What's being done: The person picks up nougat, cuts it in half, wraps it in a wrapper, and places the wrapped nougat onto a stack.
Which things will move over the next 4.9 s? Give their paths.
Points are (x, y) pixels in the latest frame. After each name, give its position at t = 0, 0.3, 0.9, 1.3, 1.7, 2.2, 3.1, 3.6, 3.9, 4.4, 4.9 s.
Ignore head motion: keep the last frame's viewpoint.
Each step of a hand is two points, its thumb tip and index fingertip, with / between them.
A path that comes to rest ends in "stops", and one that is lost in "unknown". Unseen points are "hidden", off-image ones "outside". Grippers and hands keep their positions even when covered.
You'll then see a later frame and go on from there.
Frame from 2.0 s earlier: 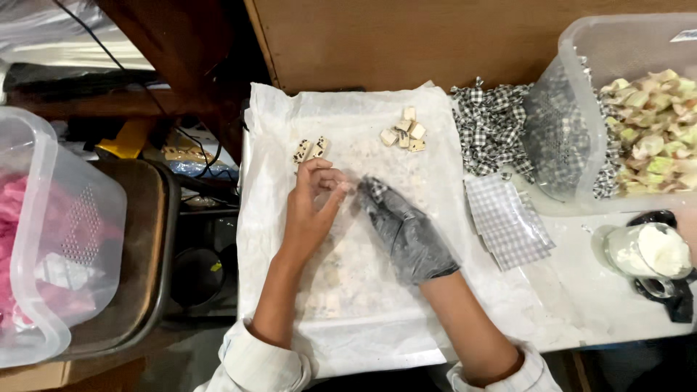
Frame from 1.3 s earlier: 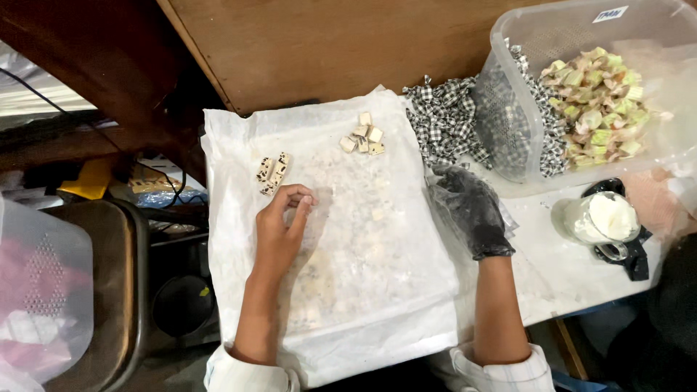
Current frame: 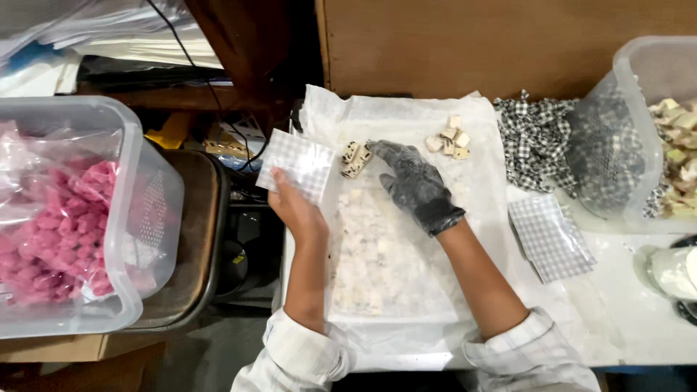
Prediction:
checkered wrapper: (297, 166) (300, 169) (316, 171) (319, 172) (319, 173) (320, 174) (323, 176) (322, 177) (323, 179) (327, 177) (308, 177)
long nougat strip: (358, 161) (357, 167) (398, 207) (394, 205) (397, 192) (415, 173) (409, 171) (402, 173) (412, 176) (412, 170) (374, 203)
small nougat piece: (350, 151) (350, 162) (396, 216) (398, 219) (392, 209) (396, 188) (386, 174) (376, 182) (360, 156) stops
left hand: (277, 171)/(285, 168) (285, 172)/(291, 173) (300, 165)/(304, 173) (302, 168)/(306, 169) (301, 170)/(306, 169) (303, 172)/(309, 169) (309, 167)/(309, 165) (310, 170)/(314, 169) (309, 170)/(314, 170) (306, 170)/(309, 171) (293, 179)/(296, 176)
right hand: (378, 177)/(370, 147) (362, 173)/(349, 149) (395, 190)/(394, 188) (396, 217)/(393, 195) (394, 204)/(400, 183) (392, 192)/(392, 170) (387, 183)/(389, 161) (386, 183)/(385, 167) (387, 182)/(389, 168) (400, 187)/(402, 156) (382, 203)/(379, 183)

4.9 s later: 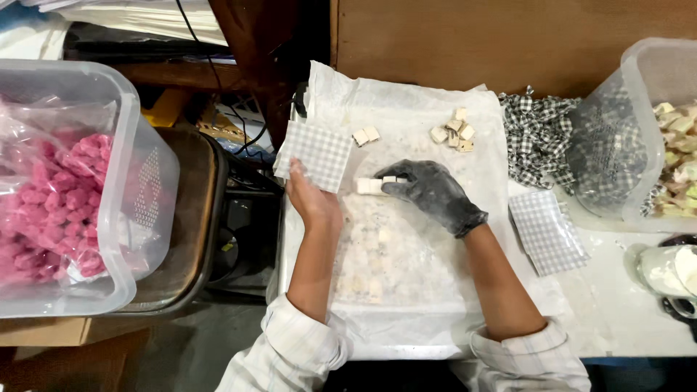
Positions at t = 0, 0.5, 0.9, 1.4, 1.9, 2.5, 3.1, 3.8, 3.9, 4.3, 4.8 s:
checkered wrapper: (315, 155) (319, 152) (341, 145) (401, 151) (401, 165) (396, 168) (398, 173) stops
small nougat piece: (365, 135) (364, 143) (372, 146) (405, 164) (417, 171) (414, 181) (417, 185) (415, 190) (415, 191) (414, 191) (410, 184)
left hand: (295, 158)/(297, 155) (301, 153)/(305, 149) (331, 152)/(332, 143) (378, 157)/(392, 154) (397, 171)/(401, 165) (388, 172)/(397, 176) (389, 171)/(399, 175) (396, 177)/(408, 179) (397, 177)/(408, 179) (399, 174)/(412, 179) (392, 172)/(406, 174)
right hand: (387, 186)/(384, 165) (359, 149)/(363, 136) (368, 149)/(377, 125) (399, 167)/(415, 142) (406, 171)/(421, 150) (406, 178)/(409, 162) (417, 181)/(418, 167) (424, 188)/(422, 176) (425, 187)/(421, 175) (427, 183)/(423, 172) (427, 181)/(423, 169)

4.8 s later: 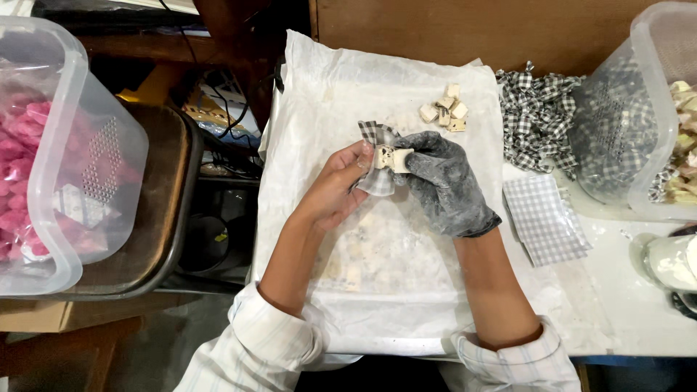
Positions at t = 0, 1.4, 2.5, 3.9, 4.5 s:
checkered wrapper: (376, 155) (378, 175) (390, 149) (371, 131) (372, 134)
small nougat piece: (384, 158) (381, 154) (411, 139) (460, 155) (452, 179)
nougat cube: (402, 160) (400, 115) stops
left hand: (369, 148)/(386, 151) (367, 145)/(384, 152) (374, 161)/(396, 171) (349, 127)/(345, 138) (350, 131)/(354, 139)
right hand: (405, 156)/(402, 144) (383, 158)/(386, 123) (397, 139)/(416, 124) (453, 165)/(466, 133) (445, 186)/(451, 156)

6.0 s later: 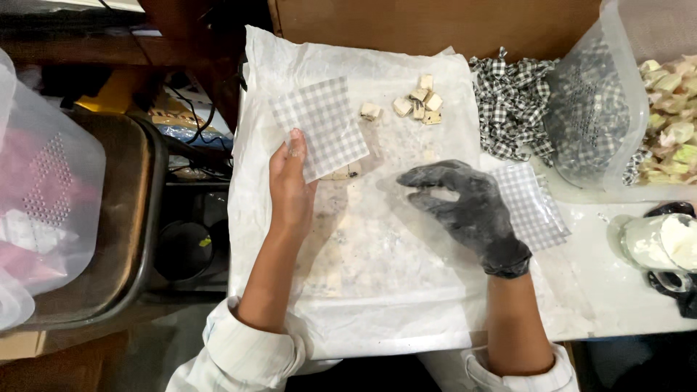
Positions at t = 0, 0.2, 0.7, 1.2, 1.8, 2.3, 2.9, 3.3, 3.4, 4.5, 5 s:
checkered wrapper: (321, 127) (333, 133) (334, 128) (328, 125) (330, 127) (328, 127) (332, 127) (338, 129) (337, 128) (342, 126) (334, 126)
small nougat piece: hidden (473, 177) (459, 217) (446, 255) (441, 246) (443, 252) (430, 250) (392, 231) (395, 243) (420, 184) (408, 208)
left hand: (292, 137)/(314, 136) (308, 138)/(332, 143) (313, 146)/(334, 168) (310, 147)/(332, 164) (311, 147)/(332, 168) (312, 148)/(331, 170) (316, 148)/(332, 174) (317, 148)/(334, 171) (316, 147)/(334, 170) (322, 149)/(344, 164) (317, 150)/(336, 163)
right hand: (403, 200)/(404, 178) (451, 191)/(451, 168) (444, 224)/(442, 199) (438, 257)/(426, 214) (445, 260)/(430, 218) (427, 254)/(420, 219) (416, 268)/(406, 238) (380, 253)/(380, 231) (381, 256)/(381, 235) (408, 181)/(409, 163) (435, 147)/(434, 144)

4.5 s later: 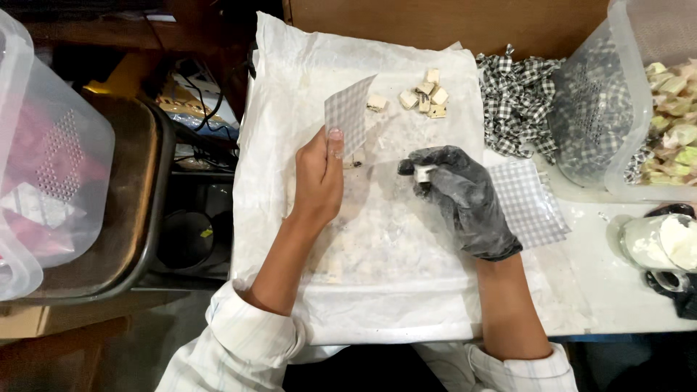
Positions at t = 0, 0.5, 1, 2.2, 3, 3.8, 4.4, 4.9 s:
checkered wrapper: (348, 114) (341, 114) (343, 116) (331, 113) (383, 112) (383, 137) stops
small nougat piece: (424, 173) (410, 195) (401, 193) (388, 172) (429, 116) (408, 137) stops
left hand: (328, 137)/(349, 153) (323, 137)/(341, 152) (323, 138)/(343, 157) (309, 139)/(332, 136) (352, 121)/(366, 131) (377, 134)/(375, 140) (366, 124)/(378, 131) (369, 128)/(378, 137)
right hand: (412, 170)/(413, 153) (439, 135)/(438, 133) (383, 206)/(388, 190) (382, 177)/(376, 145) (408, 131)/(432, 95) (396, 131)/(404, 129) (391, 149)/(426, 94) (398, 150)/(429, 97)

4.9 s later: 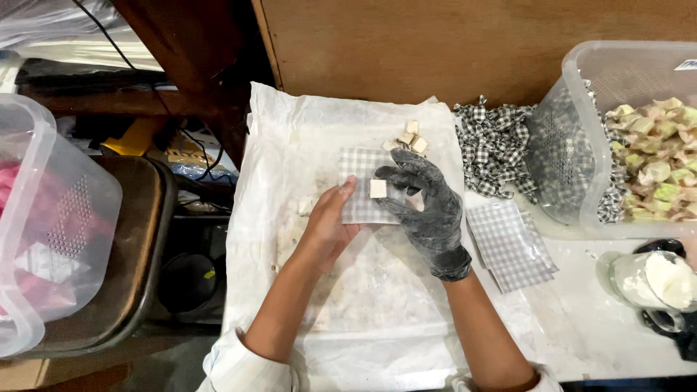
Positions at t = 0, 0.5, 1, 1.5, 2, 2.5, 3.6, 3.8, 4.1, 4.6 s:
checkered wrapper: (367, 186) (371, 180) (372, 181) (383, 182) (379, 183) (376, 170) (381, 164) (377, 165) (375, 164) (379, 171)
small nougat piece: (378, 188) (377, 184) (380, 182) (381, 184) (382, 186) (375, 179) (382, 177) (377, 178) (370, 172) (383, 180)
left hand: (352, 179)/(362, 185) (353, 181)/(360, 182) (343, 172)/(373, 169) (361, 189)/(382, 178) (361, 192)/(373, 175) (366, 187)/(373, 172) (376, 193)/(375, 182) (373, 187)/(371, 176) (363, 181)/(365, 171) (375, 187)/(374, 175)
right hand: (376, 199)/(401, 152) (378, 193)/(398, 155) (374, 192)/(400, 154) (381, 193)/(402, 156) (378, 190)/(408, 159) (383, 192)/(410, 150) (380, 192)/(417, 153) (380, 186)/(412, 150) (389, 177)/(415, 146) (402, 200)/(403, 191)

